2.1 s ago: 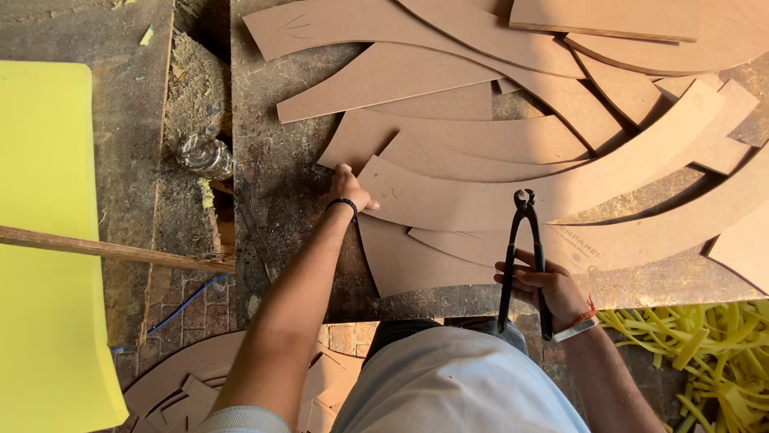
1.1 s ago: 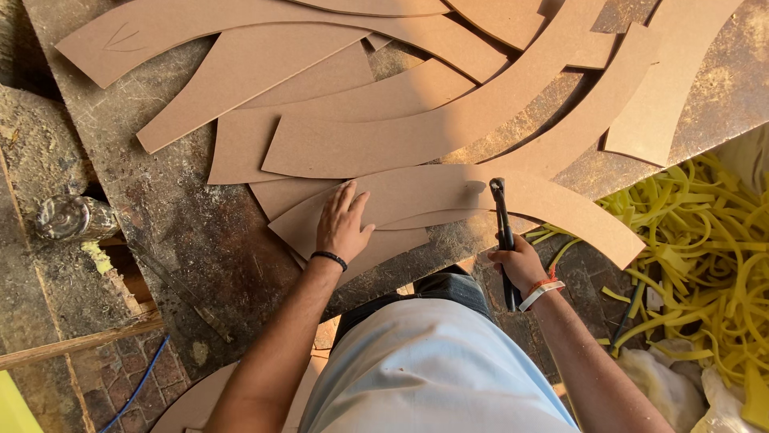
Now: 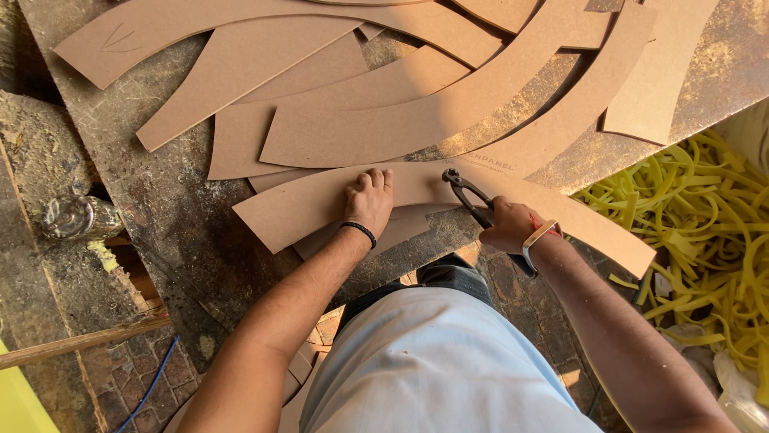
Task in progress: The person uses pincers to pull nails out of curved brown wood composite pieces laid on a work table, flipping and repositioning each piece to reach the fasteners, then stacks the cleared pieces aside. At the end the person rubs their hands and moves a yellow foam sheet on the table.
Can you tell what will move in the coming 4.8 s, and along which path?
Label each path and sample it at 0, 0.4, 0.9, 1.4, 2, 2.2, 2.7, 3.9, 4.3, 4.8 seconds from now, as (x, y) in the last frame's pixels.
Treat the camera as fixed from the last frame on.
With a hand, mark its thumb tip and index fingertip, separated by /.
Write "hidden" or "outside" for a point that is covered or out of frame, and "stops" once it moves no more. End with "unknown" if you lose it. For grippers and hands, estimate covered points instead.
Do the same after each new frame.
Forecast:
black metal pincers: (478, 207) (478, 198) (471, 210) (465, 222) (459, 212) (466, 207) (460, 198) (418, 172) (408, 188) (399, 168)
long curved brown board strip: (451, 183) (450, 189) (454, 191) (483, 154) (474, 151) (474, 151) (451, 138) (487, 165) (489, 167) (465, 127)
left hand: (378, 197)/(385, 169) (374, 202)/(383, 172) (372, 201)/(378, 173) (365, 169)/(372, 167) (363, 178)/(362, 177) (371, 178)/(365, 179) (374, 179)/(378, 178) (327, 184)/(298, 185) (333, 154)/(322, 180) (312, 201)/(314, 195)
right hand: (489, 238)/(500, 216) (486, 238)/(500, 211) (476, 248)/(485, 229) (467, 249)/(456, 228) (461, 224)/(454, 211) (464, 224)/(466, 214) (452, 214)/(448, 221) (425, 216)/(424, 179) (413, 227)/(425, 209) (395, 206)/(413, 178)

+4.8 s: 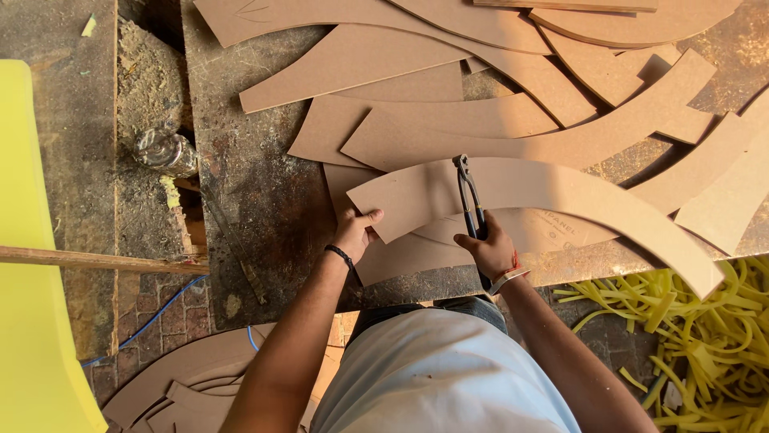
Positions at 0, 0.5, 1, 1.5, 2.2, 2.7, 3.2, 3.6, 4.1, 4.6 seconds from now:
black metal pincers: (471, 204) (413, 205) (417, 207) (448, 226) (440, 227) (443, 241) (442, 204) (438, 208) (450, 212) (433, 160)
long curved brown board strip: (547, 185) (524, 152) (528, 155) (528, 152) (538, 161) (526, 194) (534, 189) (539, 188) (546, 187) (537, 184)
left hand: (380, 211)/(382, 206) (367, 214)/(370, 213) (372, 214)/(376, 214) (378, 208)/(379, 206) (373, 207)/(384, 213) (379, 213)/(379, 219) (378, 191)/(380, 199) (373, 190)/(373, 200) (375, 191)/(376, 196) (377, 200)/(375, 204)
right hand: (458, 238)/(480, 217) (434, 237)/(443, 213) (443, 229)/(451, 206) (454, 235)/(447, 227) (440, 249)/(450, 253) (445, 265)/(441, 257) (463, 234)/(464, 198) (450, 235)/(462, 209) (463, 245)/(471, 218) (442, 143)/(412, 141)

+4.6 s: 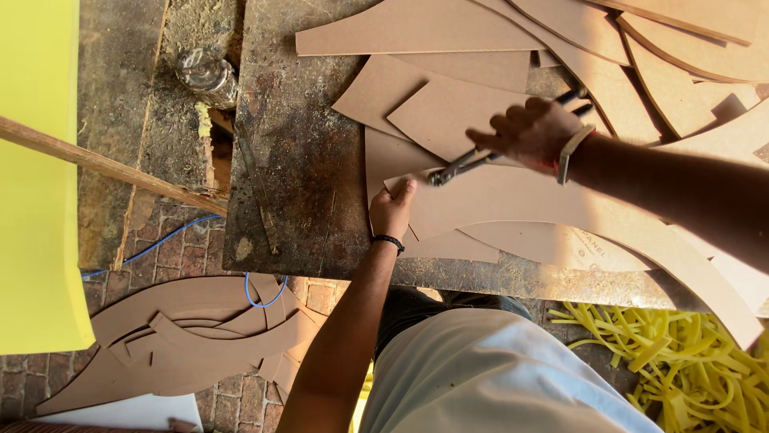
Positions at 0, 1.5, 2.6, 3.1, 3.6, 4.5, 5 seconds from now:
black metal pincers: (487, 152) (474, 196) (466, 228) (481, 223) (464, 232) (465, 237) (482, 230)
long curved brown board strip: (583, 201) (585, 210) (597, 216) (598, 218) (611, 229) stops
left hand: (412, 180)/(407, 184) (409, 189)/(406, 192) (415, 186)/(406, 197) (422, 187)/(413, 198) (423, 187)/(413, 202) (422, 191)/(416, 200) (425, 193)/(416, 202)
right hand: (500, 136)/(470, 126) (486, 237)/(499, 212) (463, 260)/(482, 244) (462, 254)/(483, 246) (453, 265)/(476, 253) (456, 270)/(478, 257) (464, 263)/(486, 252)

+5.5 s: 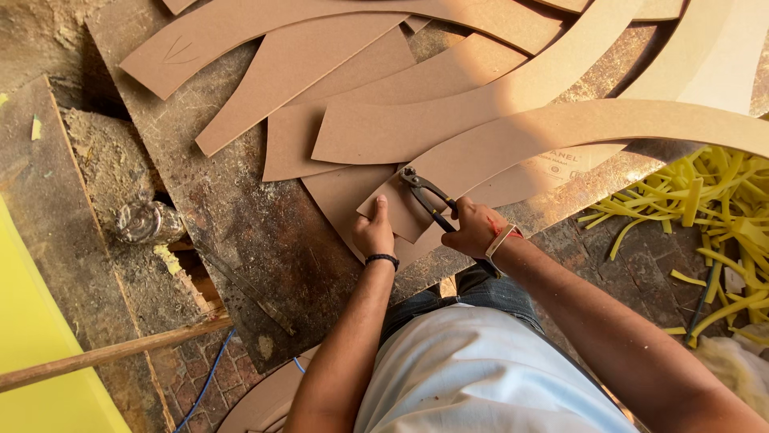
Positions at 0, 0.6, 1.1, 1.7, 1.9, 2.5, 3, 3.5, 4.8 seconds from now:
black metal pincers: (439, 207) (457, 213) (449, 224) (452, 224) (453, 219) (534, 206) (576, 226) (601, 151) (486, 214)
long curved brown board strip: (565, 125) (543, 104) (553, 96) (550, 102) (555, 99) (547, 121) (562, 111) (467, 73) hidden
left hand: (381, 192)/(384, 205) (345, 167)/(380, 174) (348, 165)/(386, 181) (351, 172)/(382, 193) (353, 173)/(379, 190) (339, 175)/(340, 183) (353, 156)/(365, 149) (210, 261)/(217, 230) (397, 338)/(401, 337)
right hand: (447, 241)/(460, 217) (460, 232)/(450, 221) (446, 214)/(432, 235) (437, 213)/(424, 237) (443, 227)/(439, 236) (521, 225)/(518, 223) (560, 237)/(556, 238) (591, 178)/(581, 174) (487, 231)/(476, 227)

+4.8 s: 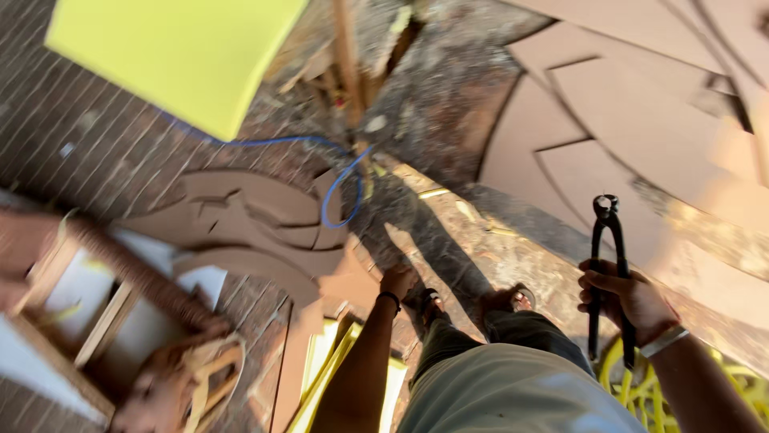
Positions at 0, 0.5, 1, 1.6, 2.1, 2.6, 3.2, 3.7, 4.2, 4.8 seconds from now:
black metal pincers: (608, 262) outside outside outside outside outside outside outside outside hidden
fan-shaped brown board with pencil marks: outside outside outside outside outside outside outside (734, 104) (654, 102) (638, 32)
fan-shaped brown board with printed edge: hidden hidden hidden hidden hidden outside outside outside outside (730, 228)
left hand: (421, 261)/(420, 267) (624, 200)/(625, 199) outside outside outside outside outside outside outside (653, 192)/(628, 169)
right hand: (589, 274)/(580, 266) (767, 347)/(766, 331) (756, 289)/(761, 288) outside outside outside outside outside outside outside

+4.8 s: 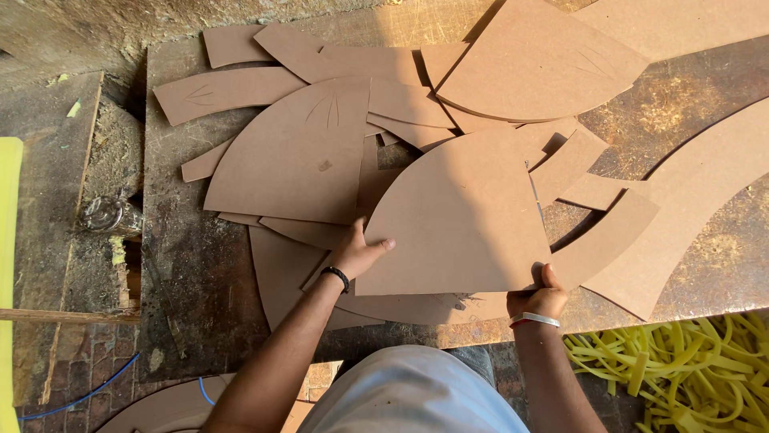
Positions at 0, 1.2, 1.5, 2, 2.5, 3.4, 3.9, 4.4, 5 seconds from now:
black metal pincers: hidden (426, 202) (429, 204) (454, 191) (479, 191) (394, 216) (458, 244) (388, 303) (383, 327)
fan-shaped brown board with printed edge: (463, 223) (389, 208) (387, 209) (368, 190) (366, 224) (377, 229) (362, 233) (220, 418) outside
left hand: (392, 242)/(375, 225) (351, 249)/(346, 250) (351, 252)/(347, 254) (318, 220)/(306, 212) (325, 282)/(355, 264) (350, 295)/(369, 279) (341, 296)/(352, 282) outside outside
right hand: (551, 268)/(539, 266) (452, 247)/(462, 223) (455, 253)/(466, 229) (462, 256)/(453, 226) (529, 230)/(522, 183) (465, 197)/(462, 176) (481, 274)/(476, 261) (415, 307)/(404, 297) (412, 328)/(400, 316)

